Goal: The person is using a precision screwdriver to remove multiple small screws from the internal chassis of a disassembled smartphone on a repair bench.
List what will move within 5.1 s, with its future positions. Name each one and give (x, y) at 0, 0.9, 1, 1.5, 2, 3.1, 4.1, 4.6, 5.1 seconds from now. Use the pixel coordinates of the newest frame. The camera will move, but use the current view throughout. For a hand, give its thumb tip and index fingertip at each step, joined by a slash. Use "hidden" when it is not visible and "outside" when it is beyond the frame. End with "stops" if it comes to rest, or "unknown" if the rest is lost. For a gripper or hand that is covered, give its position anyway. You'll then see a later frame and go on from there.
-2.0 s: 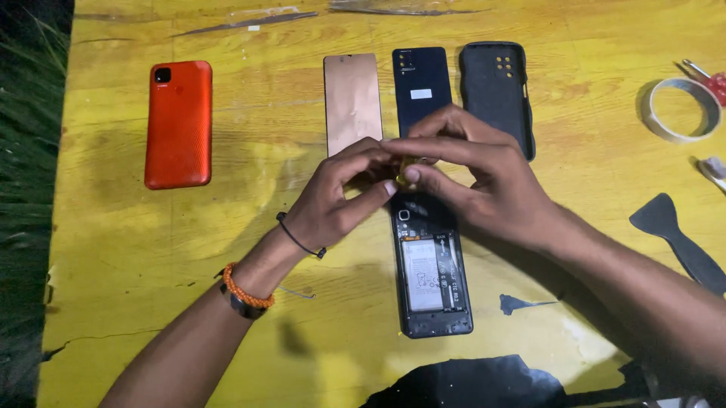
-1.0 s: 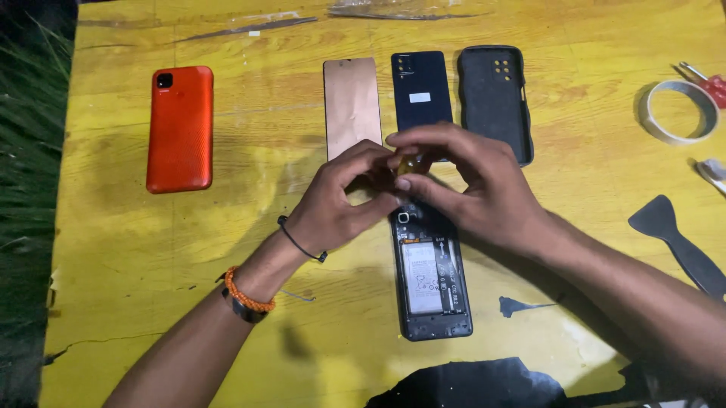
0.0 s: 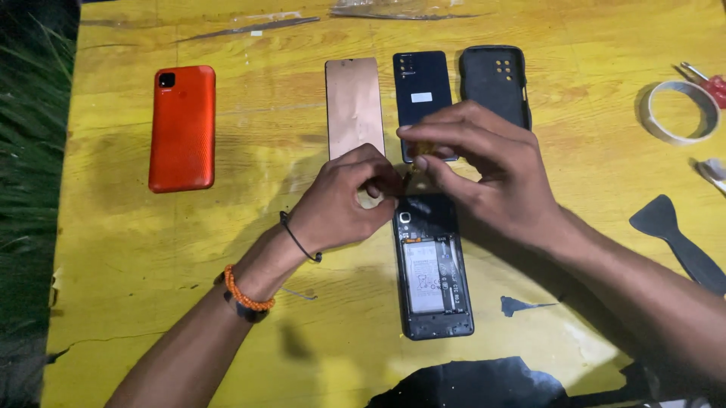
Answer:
yellow precision screwdriver: (414, 164) (425, 159) (425, 158) (451, 147) (508, 181) (476, 243) (591, 170) (590, 167) (520, 197)
left hand: (393, 197)/(400, 192) (389, 197)/(392, 198) (387, 197)/(394, 195) (394, 194)/(391, 196) (400, 201)/(400, 207) (386, 213)/(389, 224) (494, 197)/(474, 204) (485, 192)/(488, 202) (396, 219)/(406, 198)
right hand: (418, 162)/(407, 132) (427, 150)/(418, 121) (428, 147)/(418, 120) (455, 136)/(452, 101) (512, 176)/(514, 139) (470, 249)/(443, 225) (593, 144)/(598, 105) (594, 140)/(602, 101) (518, 196)/(528, 155)

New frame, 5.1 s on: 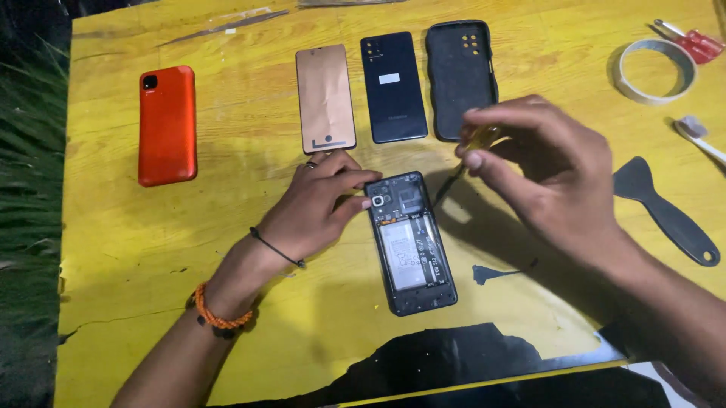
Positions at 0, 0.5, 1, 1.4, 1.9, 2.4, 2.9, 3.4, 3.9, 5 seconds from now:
yellow precision screwdriver: (465, 162) (388, 193) (383, 194) (370, 199) (378, 198) (382, 192) (378, 194) (378, 205) stops
left hand: (368, 197)/(379, 178) (375, 201)/(389, 175) (373, 202)/(387, 179) (361, 206)/(378, 189) (375, 201)/(385, 185) (373, 203)/(390, 182) (369, 203)/(385, 185) (361, 203)/(387, 180) (359, 194)/(378, 169) (387, 217)/(379, 199)
right hand: (464, 161)/(468, 120) (394, 200)/(385, 167) (384, 202)/(375, 167) (373, 220)/(359, 184) (386, 212)/(368, 176) (373, 220)/(371, 177) (370, 221)/(366, 181) (398, 203)/(358, 188) (382, 213)/(368, 174) (376, 224)/(367, 189)

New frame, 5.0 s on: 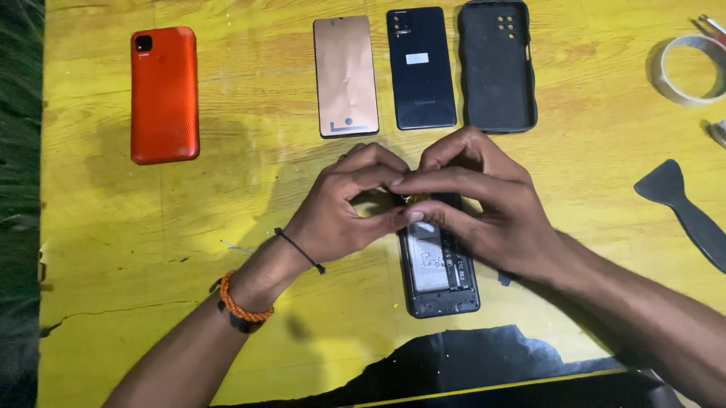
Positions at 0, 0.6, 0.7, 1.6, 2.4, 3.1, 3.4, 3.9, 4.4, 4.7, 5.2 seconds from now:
left hand: (418, 212)/(409, 192) (406, 203)/(410, 197) (416, 206)/(413, 188) (419, 208)/(412, 186) (416, 211)/(409, 190) (411, 204)/(409, 194) (409, 202)/(416, 189) (409, 204)/(413, 188) (414, 207)/(406, 194) (408, 202)/(412, 200) (405, 205)/(409, 202)
right hand: (410, 220)/(403, 182) (418, 199)/(404, 164) (421, 198)/(400, 170) (416, 206)/(401, 173) (421, 203)/(403, 179) (424, 200)/(410, 162) (418, 202)/(410, 169) (423, 201)/(412, 149) (428, 196)/(407, 157) (419, 205)/(408, 163) (422, 207)/(405, 172)

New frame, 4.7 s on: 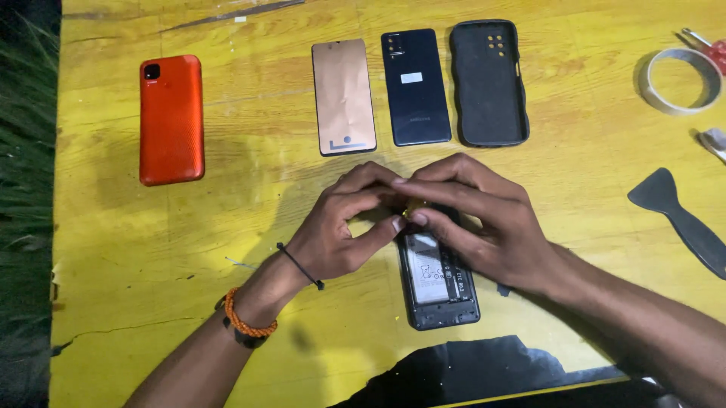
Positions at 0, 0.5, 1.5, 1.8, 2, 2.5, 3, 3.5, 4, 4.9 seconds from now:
yellow precision screwdriver: (412, 210) (410, 213) (430, 199) (429, 197) (431, 197) (436, 186) (438, 185) (440, 184) (455, 200) (449, 193)
left hand: (404, 218)/(408, 216) (401, 221)/(405, 218) (403, 230)/(401, 225) (402, 222)/(401, 221) (399, 217)/(399, 220) (399, 225)/(395, 229) (400, 214)/(394, 222) (399, 235)/(403, 230) (420, 266)/(418, 201) (420, 266)/(420, 201)
right hand: (414, 221)/(402, 182) (417, 223)/(399, 190) (435, 194)/(433, 165) (432, 193)/(430, 163) (432, 192)/(430, 160) (441, 180)/(442, 146) (443, 180)/(443, 146) (444, 176)/(445, 142) (460, 192)/(455, 165) (454, 188)/(446, 153)

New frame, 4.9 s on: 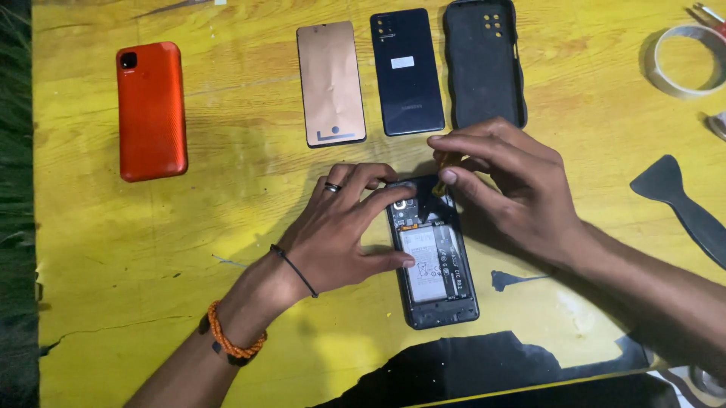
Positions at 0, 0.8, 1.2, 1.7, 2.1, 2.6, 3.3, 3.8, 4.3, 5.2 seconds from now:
yellow precision screwdriver: (441, 185) (427, 212) (432, 209) (437, 211) (439, 203) (442, 206) (434, 208) (433, 206) (432, 206) (441, 196)
left hand: (412, 260)/(413, 192) (412, 262)/(409, 190) (412, 265)/(409, 194) (411, 263)/(413, 193) (409, 262)/(411, 190) (406, 231)/(421, 189) (442, 224)/(423, 199) (439, 222)/(438, 197) (435, 217)/(441, 189) (433, 211)/(442, 194)
right hand: (446, 180)/(437, 143) (436, 221)/(420, 195) (433, 215)/(424, 190) (438, 219)/(435, 191) (449, 199)/(429, 187) (442, 214)/(431, 184) (438, 227)/(433, 189) (437, 221)/(434, 192) (436, 216)/(428, 184) (448, 202)/(436, 168)

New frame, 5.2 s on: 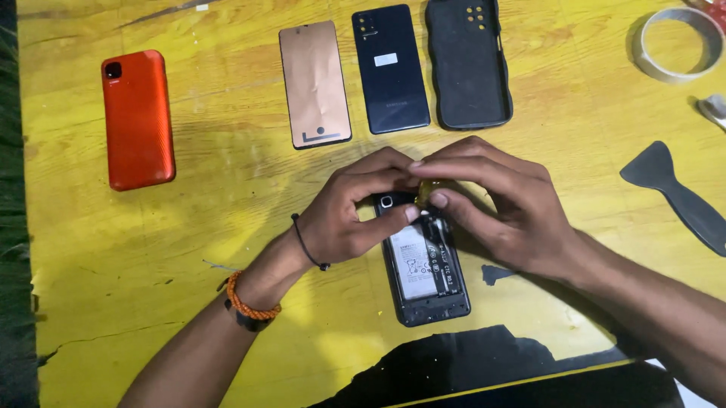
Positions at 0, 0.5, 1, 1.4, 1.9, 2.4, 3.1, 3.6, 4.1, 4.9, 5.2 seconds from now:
yellow precision screwdriver: (424, 195) (424, 199) (418, 207) (419, 210) (419, 206) (420, 201) (443, 187) (466, 166) (461, 168) stops
opened smartphone chassis with exposed battery: (421, 250) (421, 250) (421, 250) (421, 250) (421, 250) (421, 250) (421, 250) (412, 226) (415, 227) stops
left hand: (416, 210)/(426, 192) (422, 212)/(422, 190) (427, 225)/(420, 191) (425, 220)/(419, 198) (426, 221)/(419, 194) (420, 215)/(426, 184) (397, 221)/(417, 177) (402, 199)/(402, 190) (406, 191)/(397, 201) (399, 193)/(397, 182) (392, 199)/(396, 188)
right hand: (431, 200)/(416, 167) (438, 201)/(415, 180) (423, 232)/(418, 188) (427, 214)/(411, 197) (422, 229)/(416, 188) (423, 213)/(416, 184) (448, 191)/(450, 161) (474, 158)/(478, 132) (471, 163)/(468, 137) stops

